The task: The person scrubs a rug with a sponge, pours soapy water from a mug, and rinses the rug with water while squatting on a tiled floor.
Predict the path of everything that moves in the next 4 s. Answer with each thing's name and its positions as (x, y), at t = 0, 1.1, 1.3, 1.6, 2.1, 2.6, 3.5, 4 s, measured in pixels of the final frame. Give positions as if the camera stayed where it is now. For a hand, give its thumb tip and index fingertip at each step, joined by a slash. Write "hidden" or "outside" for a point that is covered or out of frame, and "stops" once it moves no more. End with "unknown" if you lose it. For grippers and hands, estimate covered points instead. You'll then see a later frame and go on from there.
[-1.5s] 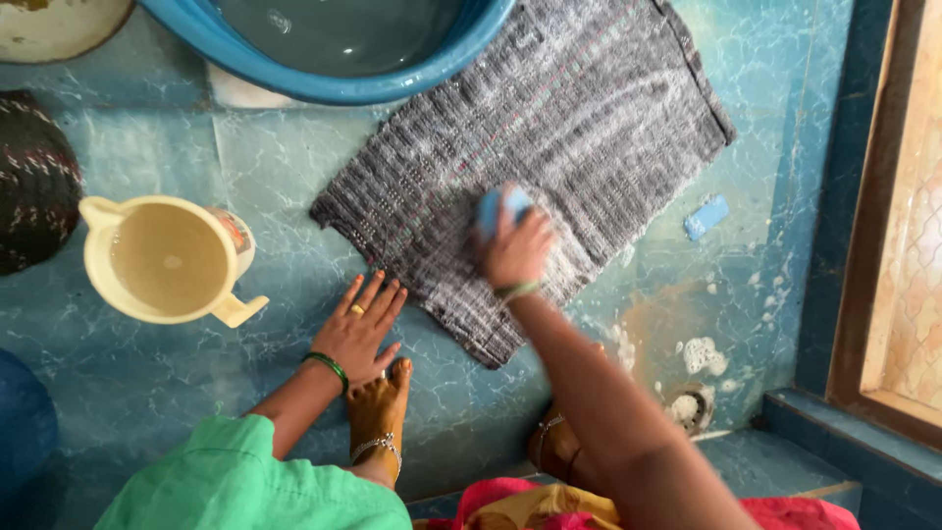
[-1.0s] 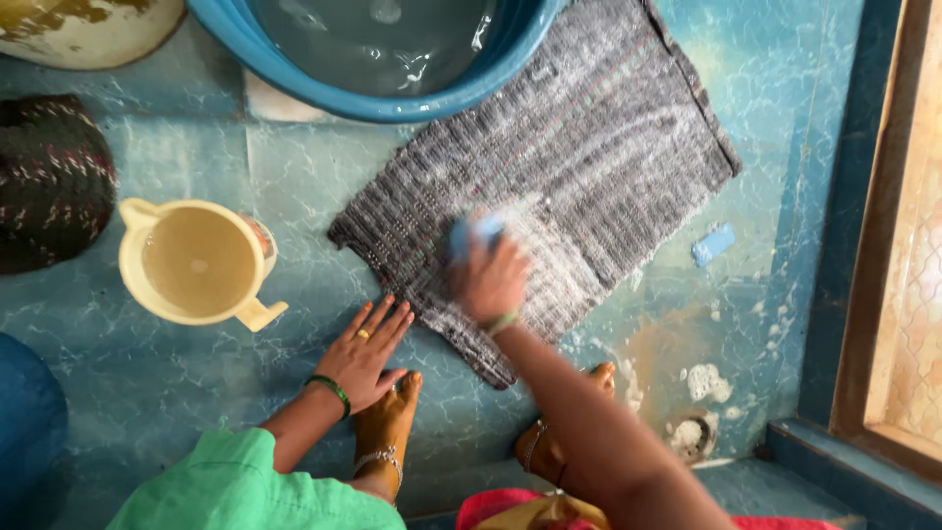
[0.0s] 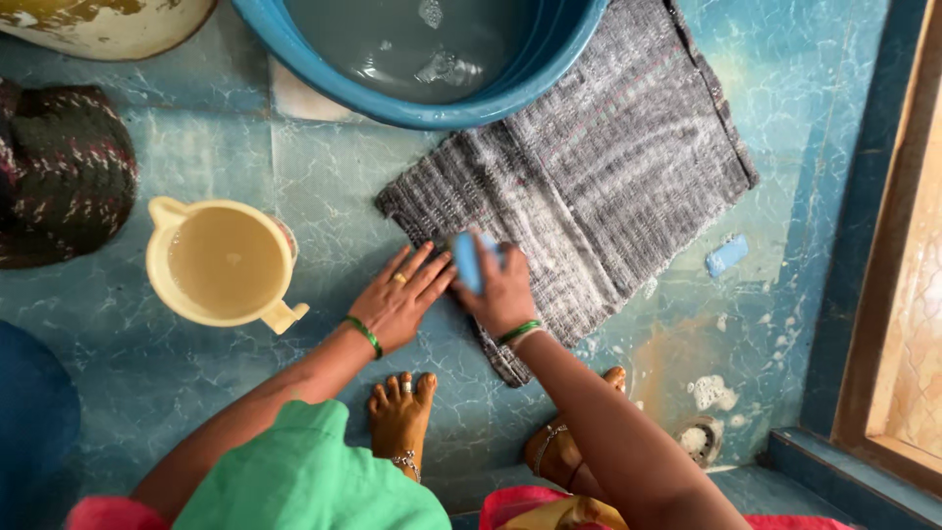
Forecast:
blue scrub brush: (474, 259) (446, 247) (533, 168) (467, 208) (491, 159) (482, 153) (466, 154) (411, 190)
left hand: (421, 299)/(441, 266) (411, 373)/(426, 318) (409, 369)/(426, 313) (406, 380)/(423, 327) (410, 372)/(424, 314) stops
right hand: (458, 286)/(478, 230) (444, 268)/(424, 240) (511, 184)/(529, 145) (460, 248)/(472, 208) (467, 201)/(468, 164) (456, 174)/(464, 125) (442, 177)/(457, 125) (391, 223)/(397, 175)

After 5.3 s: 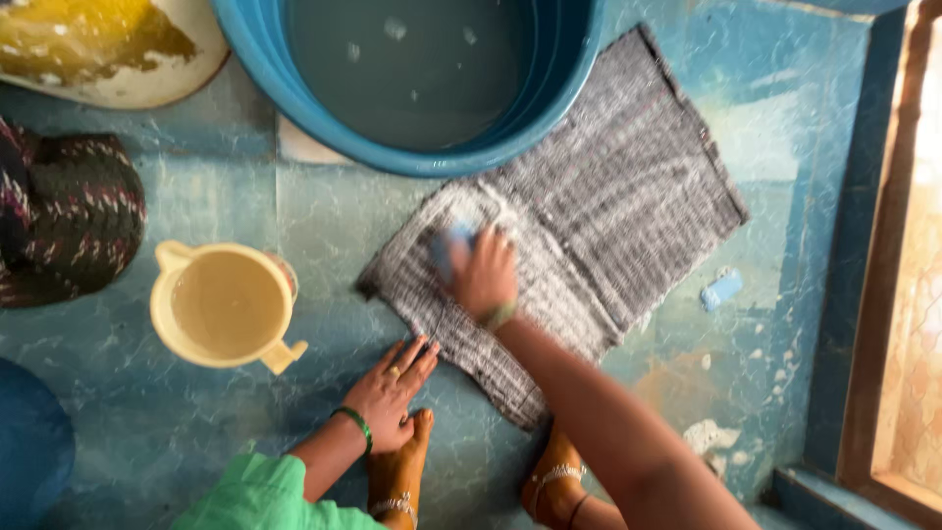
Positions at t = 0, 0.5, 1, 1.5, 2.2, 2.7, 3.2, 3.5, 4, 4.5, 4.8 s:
blue scrub brush: (453, 247) (467, 300) (646, 257) (645, 251) (484, 270) (457, 292) (431, 303) (532, 245) (467, 272) (416, 293) (517, 215)
grey woven rug: (562, 230) (562, 230) (572, 237) (554, 256) stops
left hand: (411, 416)/(433, 356) (408, 421)/(428, 360) (435, 363)/(448, 344) (423, 423)/(426, 407) (390, 437)/(408, 391) (392, 443)/(406, 391) (396, 443)/(406, 392) (394, 446)/(405, 394) (390, 439)/(405, 394) stops
right hand: (452, 277)/(460, 230) (472, 319)/(463, 278) (625, 261)/(667, 235) (623, 259)/(665, 226) (468, 302)/(475, 254) (440, 314)/(441, 271) (427, 328)/(410, 288) (504, 258)/(523, 223) (471, 299)/(466, 267) (410, 317)/(398, 285) (491, 227)/(507, 184)

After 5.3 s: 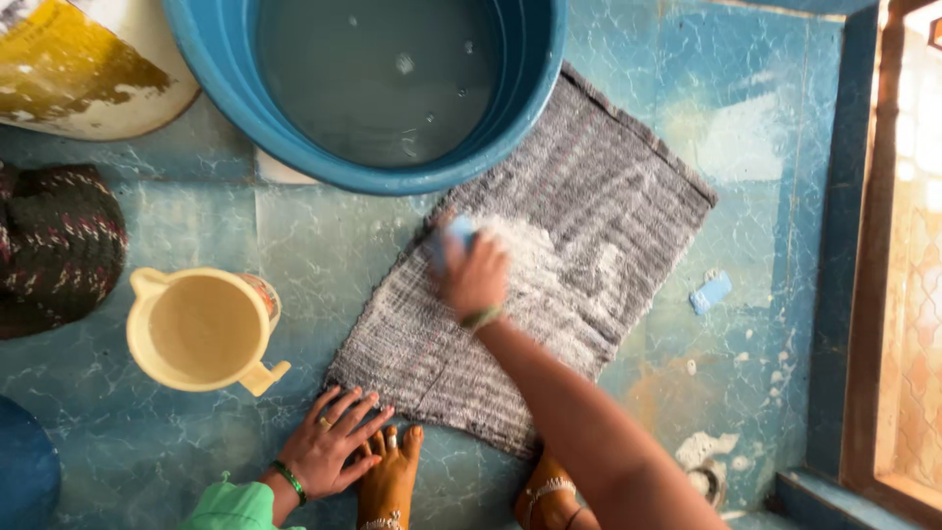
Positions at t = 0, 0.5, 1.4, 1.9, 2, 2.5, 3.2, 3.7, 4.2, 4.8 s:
blue scrub brush: (456, 241) (417, 269) (406, 274) (435, 266) (419, 330) (481, 312) (588, 276) (581, 301) (504, 365) (531, 369)
left hand: (374, 461)/(387, 412) (376, 466)/(389, 414) (380, 466)/(389, 415) (379, 465)/(389, 415) (377, 464)/(387, 414) (372, 463)/(384, 417) (400, 441)/(424, 394) (401, 438)/(424, 392) (404, 434)/(426, 388) (406, 430)/(428, 384)
right hand: (436, 258)/(447, 217) (429, 292)/(409, 250) (408, 289)/(419, 293) (441, 294)/(441, 261) (436, 327)/(432, 298) (469, 324)/(463, 289) (560, 286)/(587, 256) (559, 316)/(581, 281) (490, 386)/(498, 347) (524, 370)/(540, 336)

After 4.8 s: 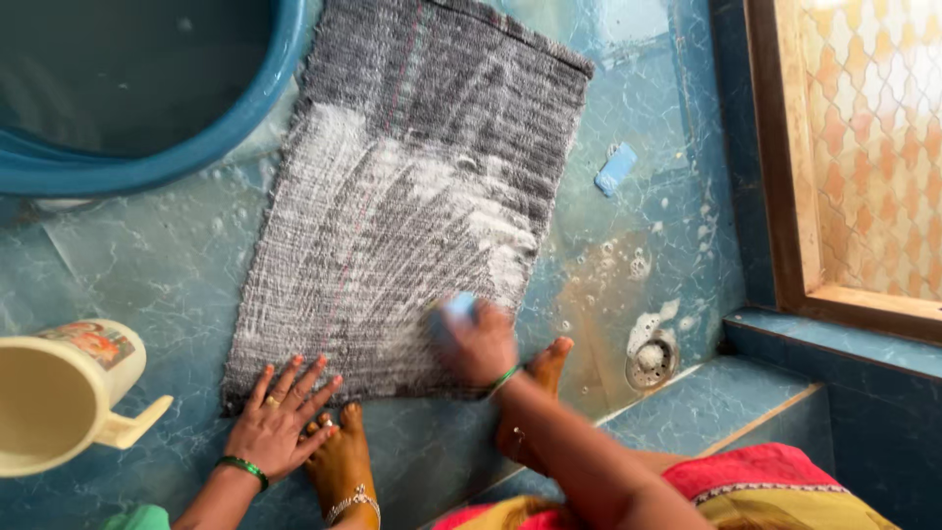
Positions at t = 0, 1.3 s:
blue scrub brush: (453, 317) (512, 233)
left hand: (332, 423)/(337, 370) (307, 395)/(314, 345)
right hand: (448, 319)/(451, 280) (487, 244)/(518, 205)

